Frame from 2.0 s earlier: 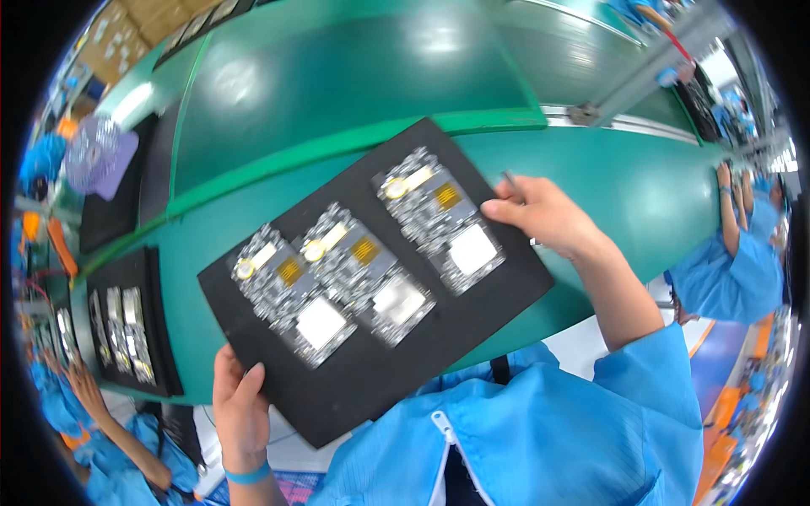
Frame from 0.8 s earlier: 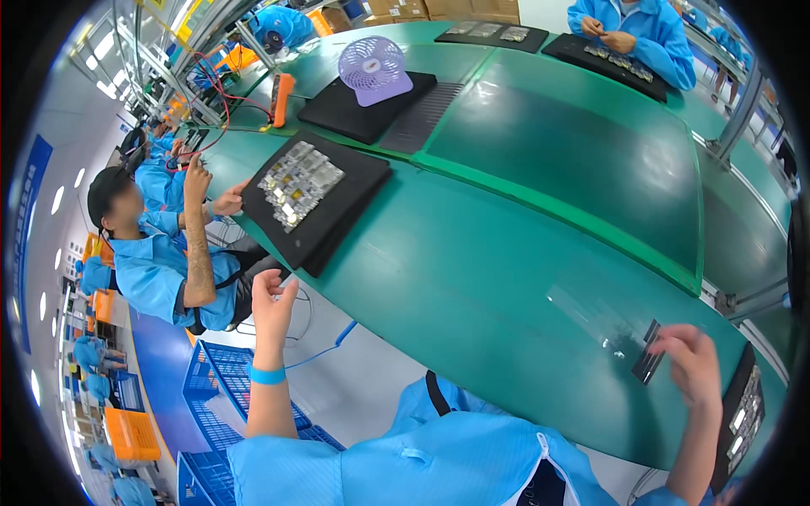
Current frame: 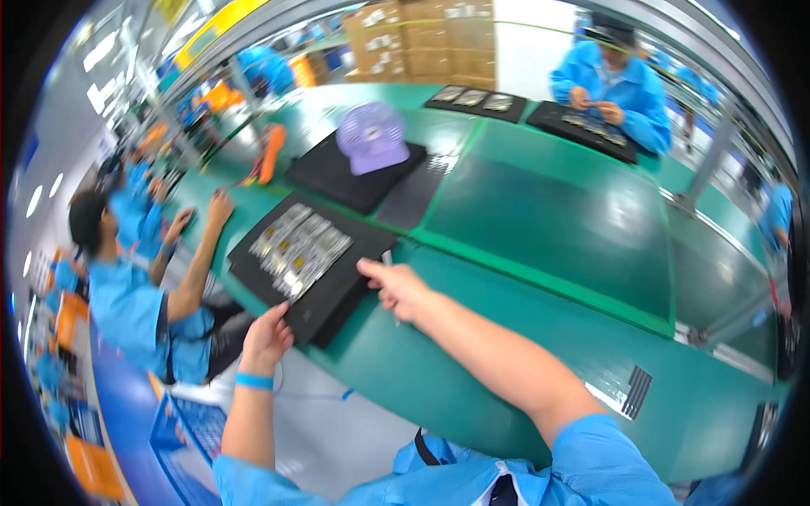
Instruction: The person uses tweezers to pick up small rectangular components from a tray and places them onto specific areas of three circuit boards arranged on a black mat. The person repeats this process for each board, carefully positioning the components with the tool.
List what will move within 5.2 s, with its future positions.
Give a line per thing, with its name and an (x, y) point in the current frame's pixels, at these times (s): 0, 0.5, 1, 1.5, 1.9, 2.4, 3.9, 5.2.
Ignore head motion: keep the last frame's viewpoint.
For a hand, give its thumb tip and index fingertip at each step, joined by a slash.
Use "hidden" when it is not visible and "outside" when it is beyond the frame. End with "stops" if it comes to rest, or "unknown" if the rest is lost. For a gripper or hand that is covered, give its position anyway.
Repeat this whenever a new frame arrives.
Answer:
black foam mat with three circuit boards: (308, 262) (332, 301) (378, 366) (498, 344) (518, 327) (506, 330) stops
metal tweezers: (391, 281) (432, 307) (511, 340) (592, 376) (581, 429) (646, 402) (674, 370) (603, 360)
clear sheet with black adhesive pads: (626, 390) (626, 390) (626, 390) (626, 390) (626, 390) (636, 388) (638, 374) (638, 374)
left hand: (283, 305)/(282, 309) (318, 351)/(320, 338) (310, 428)/(313, 394) (381, 309)/(407, 272) (456, 251)/(486, 242) (440, 426)/(445, 410) (617, 438)/(634, 398) (550, 422)/(554, 395)
right hand: (357, 261)/(366, 276) (394, 297)/(408, 294) (514, 285)/(468, 321) (554, 381)/(551, 369) (569, 426)/(552, 419) (634, 403)/(654, 384) (679, 359)/(675, 357) (595, 352)/(602, 347)

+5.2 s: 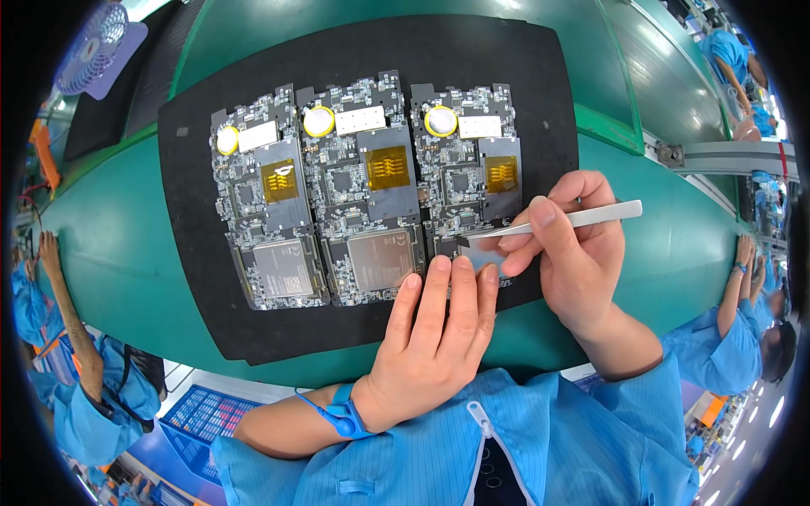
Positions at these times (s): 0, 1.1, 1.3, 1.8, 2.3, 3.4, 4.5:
metal tweezers: (557, 223) (566, 263) (550, 265) (574, 246) (565, 227) (636, 213) (550, 228)
left hand: (485, 315)/(480, 276) (477, 316)/(476, 280) (478, 316)/(475, 278) (468, 317)/(474, 280) (462, 314)/(474, 265) (565, 276)/(586, 220) (429, 341)/(425, 298)
right hand: (539, 209)/(547, 193) (530, 252)/(547, 242) (505, 262)/(522, 251) (552, 238)/(575, 217) (522, 227)/(537, 205) (627, 193)/(625, 202) (547, 205)/(558, 207)

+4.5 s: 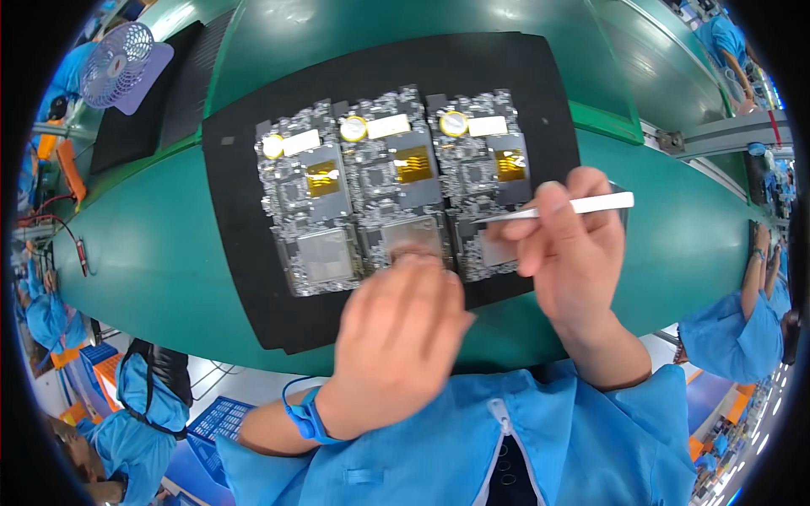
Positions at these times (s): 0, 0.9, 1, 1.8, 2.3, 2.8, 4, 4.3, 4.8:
metal tweezers: (557, 209) (497, 215) (498, 215) (495, 243) (479, 269) (485, 260) (489, 190) (496, 213) (480, 238)
small black rectangular pad: (478, 224) (403, 230) (403, 229) (404, 222) (407, 227) hidden (397, 231) (399, 231) (392, 257)
left hand: (457, 324)/(452, 281) (431, 311)/(433, 272) (431, 311)/(433, 272) (434, 320)/(434, 268) (423, 310)/(428, 272) (431, 300)/(427, 271) (433, 307)/(426, 264) (435, 306)/(428, 266) (434, 300)/(429, 265)
right hand: (552, 188)/(563, 191) (460, 206)/(496, 201) (459, 205)/(496, 200) (455, 235)/(492, 241) (432, 252)/(462, 274) (434, 246)/(462, 269) (444, 184)/(475, 182) (460, 206)/(493, 195) (464, 236)/(502, 217)

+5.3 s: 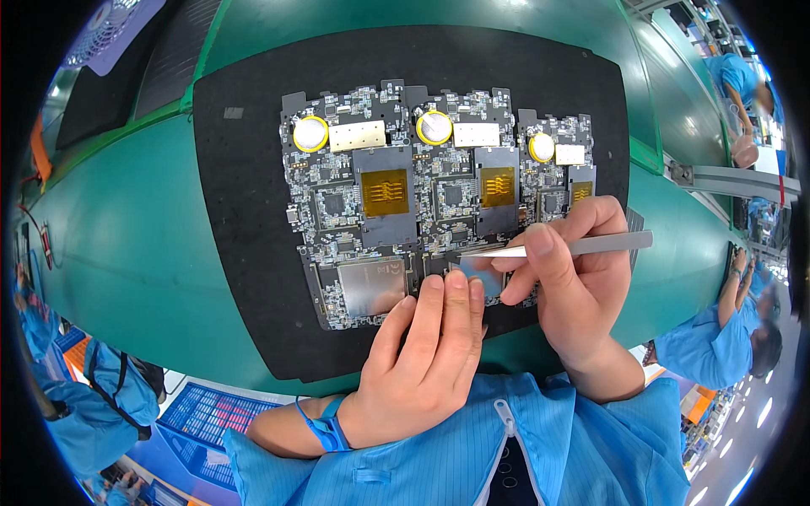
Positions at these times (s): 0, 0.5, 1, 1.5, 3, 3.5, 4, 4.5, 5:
metal tweezers: (557, 247) (555, 235) (554, 258) (536, 291) (651, 231) (653, 235) (618, 239) (483, 249) (485, 258)
small black rectangular pad: hidden hidden hidden hidden hidden hidden (545, 235) (368, 261) (373, 258)
left hand: (470, 326)/(468, 289) (467, 325)/(468, 289) (467, 308)/(463, 290) (462, 328)/(463, 290) (590, 281)/(608, 223) (593, 284)/(614, 225) (488, 362)/(497, 300) (442, 327)/(406, 267) unknown
right hand: (535, 237)/(556, 226) (529, 221)/(550, 217) (510, 251)/(536, 258) (486, 283)/(506, 297) (649, 214)/(647, 222) (658, 220)/(655, 227) (624, 220)/(624, 223) (438, 232)/(487, 227) (442, 235)/(489, 237)

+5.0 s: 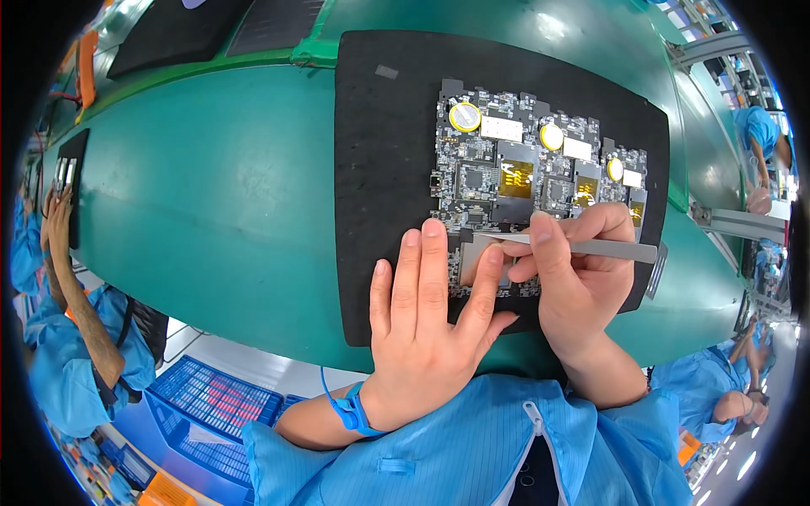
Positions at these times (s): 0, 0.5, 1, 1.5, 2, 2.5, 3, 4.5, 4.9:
black foam mat with three circuit boards: (513, 190) (513, 190) (513, 190) (513, 190) (513, 190) (532, 207) (592, 247) (479, 15) (479, 15)
metal tweezers: (567, 244) (565, 247) (560, 276) (539, 285) (699, 284) (656, 246) (705, 250) (651, 246) (667, 261)
right hand: (537, 221)/(569, 229) (529, 225)/(560, 231) (511, 250)/(533, 265) (482, 259)/(509, 279) (705, 257)/(697, 243) (647, 228)/(634, 222) (684, 238)/(680, 239) (641, 261)/(650, 249) (652, 278)/(664, 250)

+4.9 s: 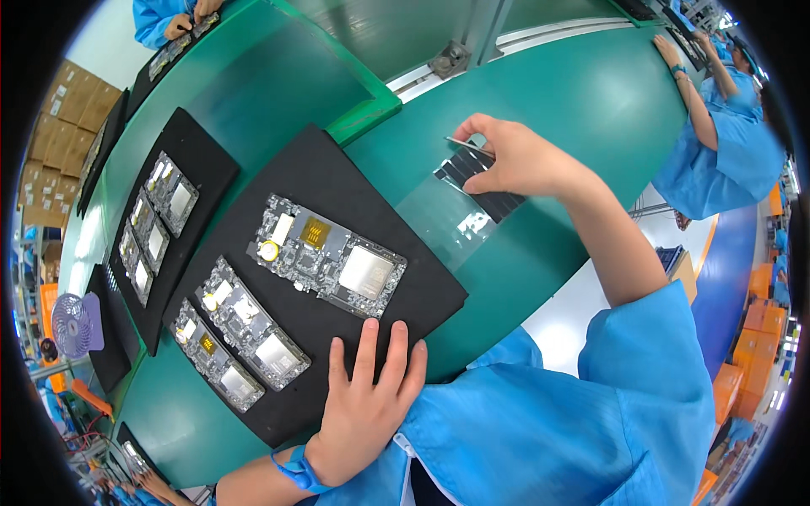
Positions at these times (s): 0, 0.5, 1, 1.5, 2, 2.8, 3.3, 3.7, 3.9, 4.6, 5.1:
black foam mat with three circuit boards: (304, 291) (283, 302) stops
metal tweezers: (475, 149) (489, 131) (487, 133) (489, 131) (494, 131) (390, 220) (387, 219) (389, 220) (392, 229) (412, 295) (507, 129)
small black rectangular pad: hidden hidden hidden hidden (456, 168) (384, 268) (383, 269) (380, 271) (379, 272) (373, 275) (353, 281)
left hand: (401, 385)/(420, 352) (480, 239)/(456, 181) (486, 245)/(458, 182) (487, 246)/(460, 182) (489, 245)/(461, 182) (391, 333)/(380, 314) (394, 328)/(379, 314) (390, 320)/(376, 324) (389, 320)/(376, 322) (391, 336)/(376, 318) (493, 245)/(474, 188)
right hand: (472, 189)/(461, 143) (477, 100)/(473, 139) (458, 129)/(474, 135) (463, 128)/(474, 135) (473, 117)/(481, 126) (359, 223)/(391, 197) (359, 224)/(387, 199) (359, 229)/(390, 202) (362, 241)/(392, 216) (374, 291)/(400, 288) (490, 120)/(502, 120)

